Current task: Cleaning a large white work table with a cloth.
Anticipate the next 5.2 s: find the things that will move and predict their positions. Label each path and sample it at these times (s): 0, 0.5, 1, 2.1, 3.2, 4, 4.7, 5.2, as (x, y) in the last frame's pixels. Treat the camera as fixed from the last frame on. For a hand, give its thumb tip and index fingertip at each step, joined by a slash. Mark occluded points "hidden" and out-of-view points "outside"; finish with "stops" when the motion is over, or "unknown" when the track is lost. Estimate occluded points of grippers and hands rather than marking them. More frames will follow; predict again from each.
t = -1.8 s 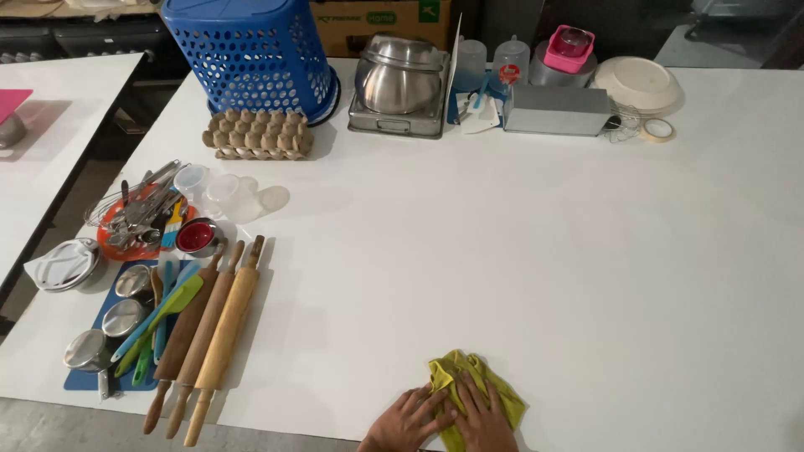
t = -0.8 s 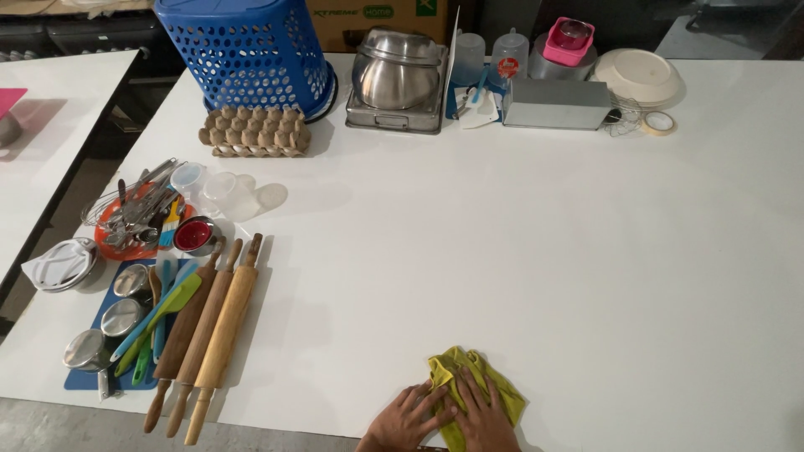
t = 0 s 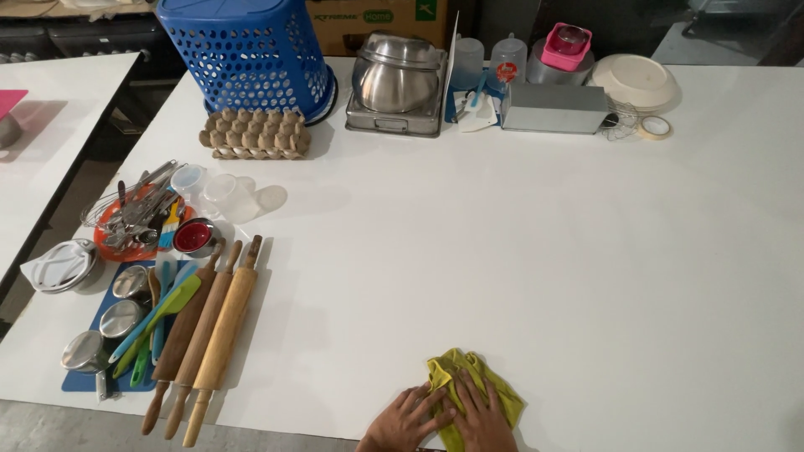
right hand: (445, 422)/(447, 390) (447, 420)/(448, 391) (433, 440)/(445, 388) (444, 421)/(447, 385) (444, 421)/(446, 390) (435, 449)/(449, 389) outside/(454, 391) outside/(450, 392)

